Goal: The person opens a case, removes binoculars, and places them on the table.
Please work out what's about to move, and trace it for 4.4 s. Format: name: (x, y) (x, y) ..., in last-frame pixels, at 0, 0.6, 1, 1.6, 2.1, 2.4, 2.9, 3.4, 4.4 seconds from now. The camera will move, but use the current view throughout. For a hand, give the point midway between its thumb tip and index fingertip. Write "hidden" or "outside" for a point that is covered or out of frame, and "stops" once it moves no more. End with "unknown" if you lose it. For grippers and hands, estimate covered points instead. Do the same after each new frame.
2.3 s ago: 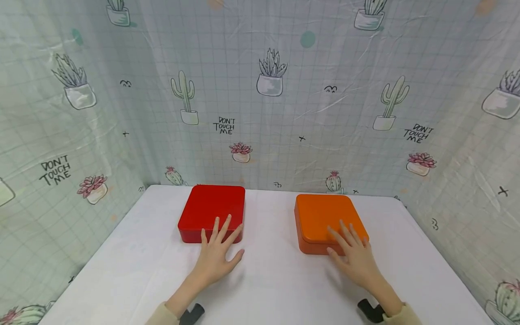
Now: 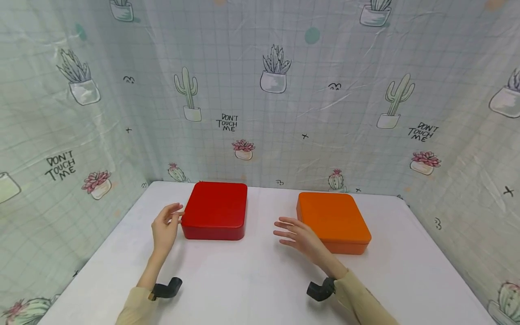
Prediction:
right hand: (281, 223) (270, 218) (260, 216) (253, 212) stops

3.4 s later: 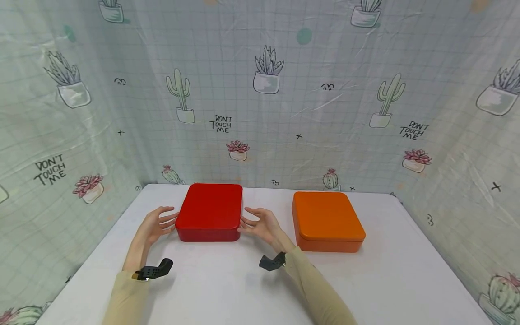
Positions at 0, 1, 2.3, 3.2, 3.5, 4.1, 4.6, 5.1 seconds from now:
red square lid: (210, 206) (210, 207) (209, 217) (217, 225) (222, 228) (233, 229) (232, 234) (242, 236)
left hand: (167, 206) (169, 208) (167, 220) (176, 230) (182, 231) (191, 230) (191, 232) (202, 232)
right hand: (247, 210) (250, 209) (249, 215) (259, 219) (264, 221) (272, 223) (273, 225) (282, 228)

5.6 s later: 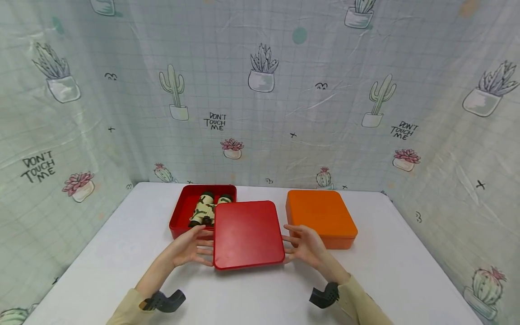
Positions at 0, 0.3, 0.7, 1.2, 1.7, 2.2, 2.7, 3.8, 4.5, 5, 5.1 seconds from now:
red square lid: (248, 234) (254, 233) (260, 234) (262, 234) (265, 234) (266, 237) (266, 239) (266, 243) stops
left hand: (207, 230) (216, 229) (222, 228) (226, 227) (228, 228) (230, 232) (228, 236) (220, 245) (219, 245) (211, 236) (209, 233)
right hand: (288, 226) (295, 228) (298, 231) (299, 231) (301, 232) (303, 232) (300, 233) (302, 241) (304, 243) (295, 240) (292, 240)

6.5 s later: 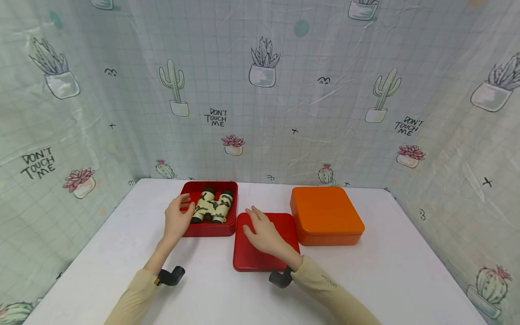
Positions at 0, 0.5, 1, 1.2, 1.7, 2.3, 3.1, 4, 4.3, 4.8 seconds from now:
camouflage binoculars: (212, 207) (212, 207) (213, 207) (213, 206) (212, 206) (211, 206) (210, 205) (203, 197) (205, 194) (199, 197)
left hand: (189, 199) (208, 202) (217, 205) (218, 205) (220, 207) (219, 206) (218, 205) (211, 198) (212, 196) (207, 199)
right hand: (244, 219) (232, 216) (223, 228) (224, 230) unknown

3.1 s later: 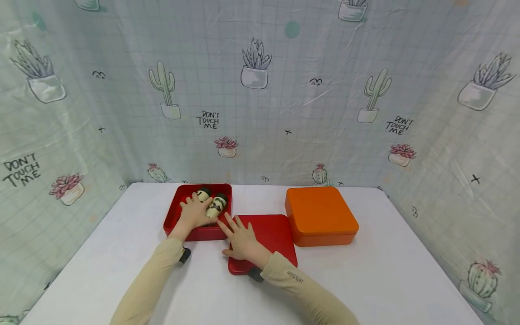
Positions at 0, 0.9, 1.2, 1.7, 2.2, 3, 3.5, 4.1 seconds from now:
camouflage binoculars: (204, 209) (197, 200) (198, 198) (192, 200) (178, 211) (162, 229) (163, 244) (152, 256)
left hand: (212, 208) (205, 201) (206, 199) (201, 203) (187, 212) (173, 230) (174, 244) (165, 255)

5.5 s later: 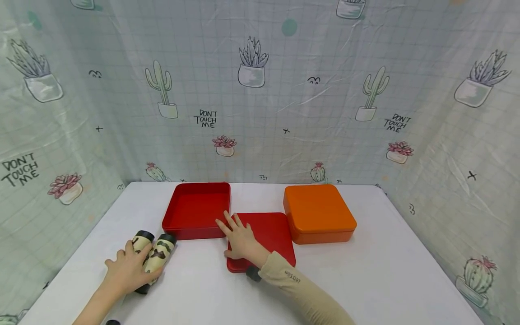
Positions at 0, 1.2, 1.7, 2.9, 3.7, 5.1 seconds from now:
left hand: (153, 260) (158, 257) (176, 250) (245, 229) (267, 219) (284, 217)

